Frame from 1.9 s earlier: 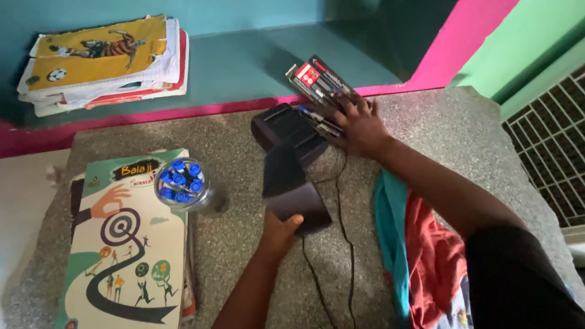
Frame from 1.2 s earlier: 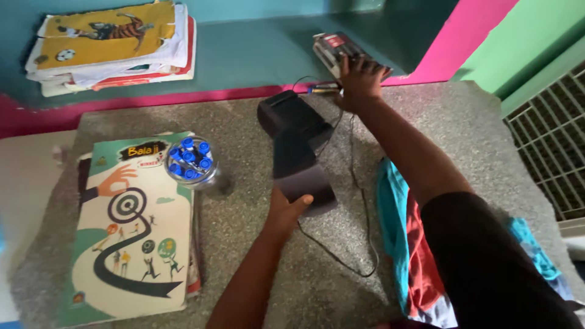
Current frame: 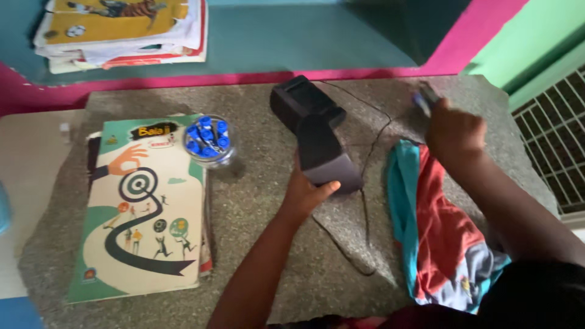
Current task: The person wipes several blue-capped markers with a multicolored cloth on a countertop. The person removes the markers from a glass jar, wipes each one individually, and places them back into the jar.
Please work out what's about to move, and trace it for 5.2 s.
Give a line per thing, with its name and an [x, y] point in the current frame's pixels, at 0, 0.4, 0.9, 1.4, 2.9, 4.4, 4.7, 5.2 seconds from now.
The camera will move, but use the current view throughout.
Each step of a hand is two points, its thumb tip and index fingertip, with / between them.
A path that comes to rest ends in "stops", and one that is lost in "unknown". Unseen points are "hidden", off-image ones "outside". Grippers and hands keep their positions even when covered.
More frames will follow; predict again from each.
black speaker: [326, 155] [334, 143] [337, 145] [331, 145] [462, 48] [470, 55] [472, 58] [465, 71]
black speaker with knob: [304, 101] [304, 101] [304, 101] [304, 101] [304, 101] [296, 111] [308, 116] [306, 120]
black and red marker box: [431, 99] [475, 135] [475, 160] [514, 144] [541, 151] stops
blue-capped marker: [421, 103] [432, 138] [436, 143] [454, 121] hidden hidden hidden [480, 133]
left hand: [340, 183]/[313, 138] [338, 173]/[323, 145] [344, 175]/[331, 156] [339, 175]/[320, 149] [439, 85]/[438, 49] [292, 105]/[264, 102] [302, 110]/[276, 97] [298, 114]/[273, 102]
right hand: [438, 119]/[445, 113] [429, 158]/[448, 138] [434, 130]/[432, 122] [458, 146]/[456, 117] [446, 85]/[464, 64] [438, 88]/[500, 65] [439, 88]/[504, 67] [467, 100]/[485, 82]

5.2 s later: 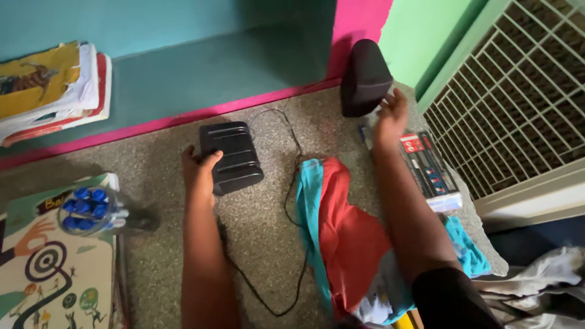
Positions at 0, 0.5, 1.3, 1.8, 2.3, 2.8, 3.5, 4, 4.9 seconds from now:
black speaker with knob: [231, 157] [238, 160] [243, 158] [287, 151] [287, 107] [315, 83] [329, 87] [328, 84] [325, 81]
blue-capped marker: [366, 138] [366, 138] [420, 155] hidden hidden hidden hidden hidden hidden
left hand: [218, 155]/[194, 145] [219, 155]/[201, 152] [232, 154]/[216, 161] [266, 137]/[256, 139] [294, 102]/[250, 91] [342, 101]/[291, 89] [336, 110]/[311, 90] [334, 111]/[315, 96] [282, 170]/[268, 146]
right hand: [383, 107]/[397, 87] [481, 111]/[478, 102] [407, 154]/[425, 157] [302, 152]/[316, 147] [335, 130]/[330, 115] [335, 131]/[337, 124] [332, 137]/[340, 124] [330, 136]/[330, 128] [298, 172]/[309, 154]

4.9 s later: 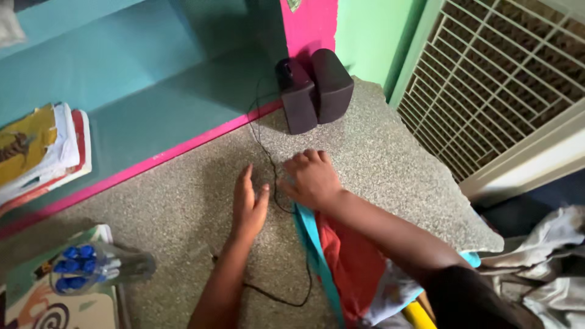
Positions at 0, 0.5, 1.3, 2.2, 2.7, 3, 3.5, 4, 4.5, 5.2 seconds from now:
black speaker: [333, 86] [333, 86] [321, 77] [326, 70] [340, 101] stops
black speaker with knob: [296, 95] [296, 95] [288, 92] [297, 87] [309, 106] stops
multicolored cloth: [352, 270] [355, 247] [370, 212] [358, 205] [367, 213] [376, 243] [329, 294] outside [336, 278] [298, 218]
black speaker cable: [306, 288] [306, 288] [306, 288] [306, 288] [306, 288] [306, 288] [286, 206] [282, 218] [245, 280] [218, 219]
left hand: [267, 186]/[250, 165] [269, 186]/[254, 165] [296, 129]/[276, 113] [303, 124]/[288, 106] [299, 162]/[302, 138] [293, 327]/[289, 278] [259, 318]/[251, 308] outside outside [187, 311]/[153, 295]
right hand: [282, 185]/[289, 166] [323, 195]/[322, 172] [330, 100]/[341, 84] [336, 108]/[347, 83] [378, 115]/[384, 105] [365, 185]/[369, 172] [366, 317]/[365, 291] outside/[272, 311] [282, 213]/[273, 192] [263, 143]/[258, 118]

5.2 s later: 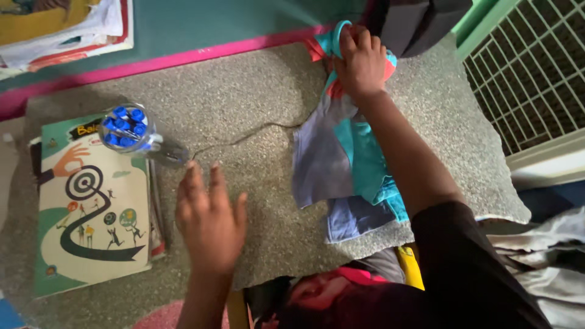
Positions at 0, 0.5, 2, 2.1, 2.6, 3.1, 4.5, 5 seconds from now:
multicolored cloth: [347, 146] [367, 174] [329, 217] [333, 211] [333, 211] [333, 211] [333, 211] [339, 203]
black speaker cable: [261, 129] [224, 143] [238, 185] [350, 116] [249, 189] [269, 33] [430, 37] [426, 36]
left hand: [244, 189]/[214, 167] [294, 156]/[277, 124] [245, 243]/[246, 239] [286, 277]/[283, 279] [78, 216]/[88, 201] [190, 126]/[170, 108] [337, 25]/outside [290, 189]/[288, 159]
right hand: [337, 58]/[344, 26] [334, 112]/[338, 85] [311, 198]/[307, 186] [319, 199]/[322, 164] [338, 180]/[329, 171] outside outside [422, 61]/[461, 26]

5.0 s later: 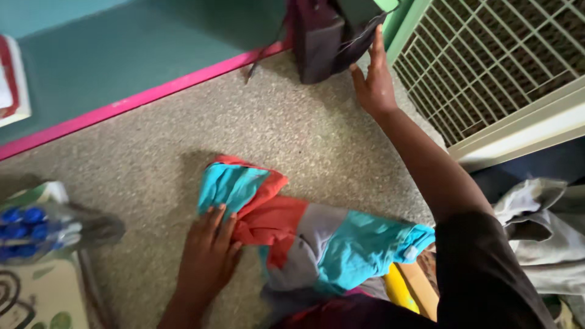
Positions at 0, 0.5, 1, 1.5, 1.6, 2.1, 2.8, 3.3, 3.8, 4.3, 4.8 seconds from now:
multicolored cloth: [302, 233] [297, 238] [292, 244] [277, 251] [277, 260] [268, 314] stops
black speaker cable: [352, 43] [350, 67] [356, 69] [348, 67] [338, 84] [330, 92] stops
clear glass jar: [57, 230] [57, 230] [57, 230] [57, 230] [57, 230] [57, 230] [133, 221] [193, 242] [119, 271] [130, 237] [99, 117]
bunch of blue-capped markers: [27, 232] [27, 232] [27, 232] [27, 232] [27, 232] [27, 232] [136, 209] [206, 238] [169, 261] [202, 219] [238, 204]
left hand: [244, 240]/[233, 208] [237, 241]/[224, 211] [235, 241]/[212, 206] [232, 242]/[203, 208] [226, 241]/[199, 211] [99, 247]/outside [154, 235]/[112, 230] [166, 244]/[154, 229] [98, 273]/[94, 262] [116, 255]/[83, 238] [158, 133]/[116, 126]
right hand: [354, 68]/[383, 29] [352, 71]/[376, 30] [353, 70]/[387, 33] [365, 62]/[369, 54] [376, 55]/[378, 51] [393, 100]/[380, 105] [300, 264]/[292, 231] [303, 260]/[295, 230] [215, 291]/[203, 223] [218, 232]/[217, 202] [251, 221]/[252, 191]

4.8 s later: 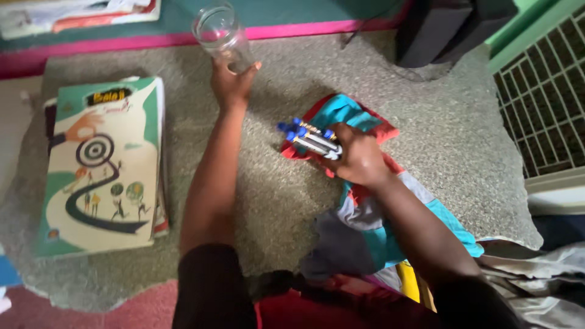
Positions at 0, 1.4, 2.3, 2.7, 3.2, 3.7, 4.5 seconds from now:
multicolored cloth: [370, 192] [370, 192] [370, 192] [370, 192] [370, 192] [399, 181] [397, 162]
clear glass jar: [222, 37] [388, 8] [376, 30] stops
bunch of blue-capped markers: [314, 141] [331, 125] [331, 127] [278, 111] [240, 134] [242, 138] [242, 138]
blue-capped marker: hidden hidden hidden hidden [273, 159] [301, 164] [316, 163]
left hand: [261, 66]/[232, 49] [387, 52]/[378, 24] [327, 50]/[324, 39] [235, 111]/[236, 92] [248, 135]/[244, 106] [299, 167]/[292, 151] [316, 169]/[317, 157]
right hand: [317, 161]/[328, 135] [326, 154]/[338, 128] [336, 152]/[343, 125] [292, 143]/[305, 115] [285, 153]/[281, 123] [369, 142]/[376, 137] [325, 166]/[321, 152]

